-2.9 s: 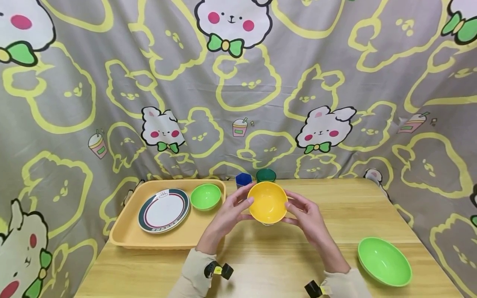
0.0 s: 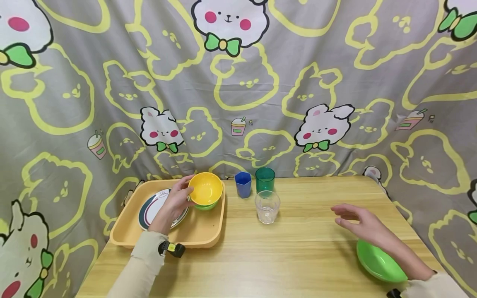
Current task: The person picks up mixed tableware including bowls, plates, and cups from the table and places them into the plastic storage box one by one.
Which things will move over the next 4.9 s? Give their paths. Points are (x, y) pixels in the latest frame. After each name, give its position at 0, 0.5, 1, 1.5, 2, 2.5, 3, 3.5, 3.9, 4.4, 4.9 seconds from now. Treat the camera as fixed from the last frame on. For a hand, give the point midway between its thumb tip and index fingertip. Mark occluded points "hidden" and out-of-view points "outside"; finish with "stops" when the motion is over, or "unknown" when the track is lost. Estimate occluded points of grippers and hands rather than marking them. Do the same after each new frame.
green plastic bowl: (380, 264) (380, 264) (380, 264) (380, 264) (383, 257) (379, 256) (373, 251) (372, 239) (366, 228) (358, 214) (347, 204)
right hand: (335, 217) (349, 225) (365, 230) (372, 235) (375, 237) (378, 238) (379, 234) (385, 225) (383, 217) (375, 206) (367, 198)

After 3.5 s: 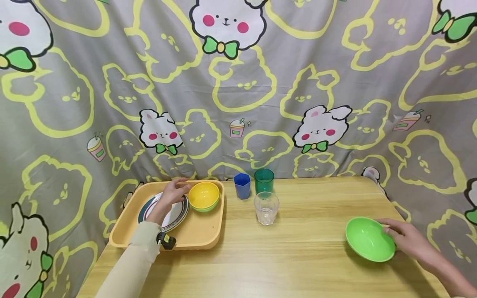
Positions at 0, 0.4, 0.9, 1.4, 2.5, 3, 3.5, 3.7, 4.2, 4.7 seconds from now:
green plastic bowl: (370, 239) (364, 227) (356, 214) (345, 204) (314, 189) (306, 181) (291, 179) (288, 178) (279, 181) (266, 188)
left hand: (188, 184) (186, 182) (190, 178) (195, 177) (212, 177) (219, 178) (224, 178) (226, 177) (235, 179) (242, 184)
right hand: (384, 225) (381, 217) (373, 206) (365, 199) (334, 185) (324, 179) (310, 178) (307, 177) (298, 179) (286, 184)

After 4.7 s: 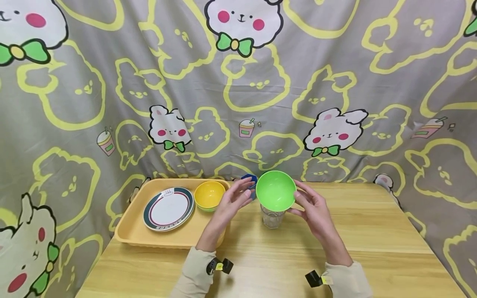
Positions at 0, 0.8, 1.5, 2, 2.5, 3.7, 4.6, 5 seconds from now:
green plastic bowl: (276, 191) (267, 198) (265, 198) (249, 192) (223, 188) (209, 191) stops
left hand: (251, 186) (254, 190) (252, 189) (236, 186) (210, 182) (196, 183) (197, 186) (197, 190)
right hand: (295, 188) (286, 193) (283, 193) (284, 193) (285, 198) (284, 207) (279, 210) (278, 210)

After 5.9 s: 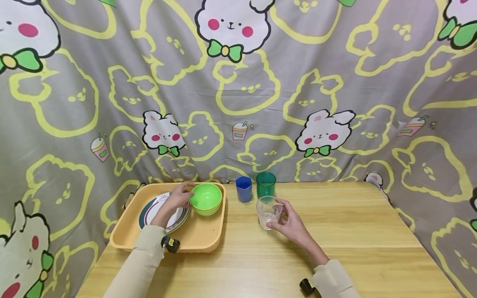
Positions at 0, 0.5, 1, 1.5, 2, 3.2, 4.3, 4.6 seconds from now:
clear faceted cup: (269, 213) (271, 209) (277, 203) (275, 199) (273, 193) (268, 188) (261, 194) (260, 194)
left hand: (194, 190) (195, 182) (204, 182) (212, 183) (223, 183) (250, 182) (260, 189) (259, 190)
right hand: (273, 213) (275, 209) (280, 203) (279, 198) (277, 193) (273, 188) (268, 195) (266, 195)

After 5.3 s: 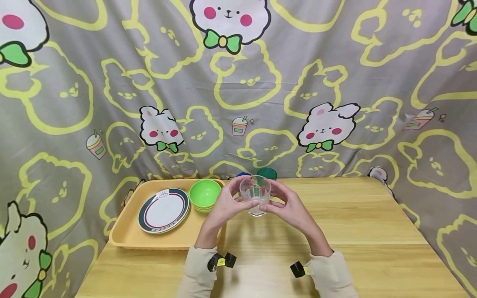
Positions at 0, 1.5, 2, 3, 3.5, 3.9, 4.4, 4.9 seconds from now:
clear faceted cup: (256, 195) (198, 215) (197, 223) (193, 225) (194, 226) (193, 227) (193, 227) (188, 227)
dark green translucent cup: (267, 175) (267, 175) (267, 175) (263, 184) (264, 184) stops
left hand: (255, 190) (197, 211) (197, 220) (198, 223) (198, 223) (197, 223) (196, 221) (193, 209)
right hand: (264, 194) (277, 178) (276, 179) (271, 180) (270, 180) (270, 179) (272, 178) (274, 177)

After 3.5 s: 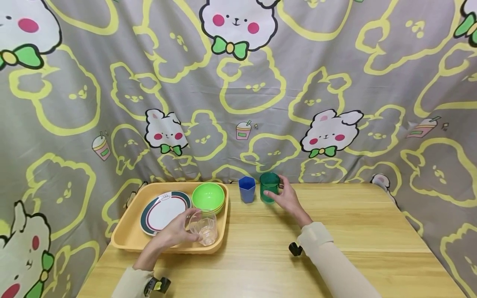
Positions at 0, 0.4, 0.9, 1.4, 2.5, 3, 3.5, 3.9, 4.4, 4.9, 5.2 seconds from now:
dark green translucent cup: (270, 188) (270, 188) (273, 187) (274, 185) (270, 188) (271, 190) (272, 189) (269, 193) (264, 195) (257, 198) (253, 200)
left hand: (201, 227) (201, 226) (199, 224) (197, 212) (224, 193) (235, 190) (243, 188) (250, 189) (256, 193) (257, 196) (257, 197)
right hand: (273, 184) (273, 184) (276, 182) (277, 181) (276, 184) (278, 186) (279, 187) (276, 190) (272, 193) (265, 199) (263, 201)

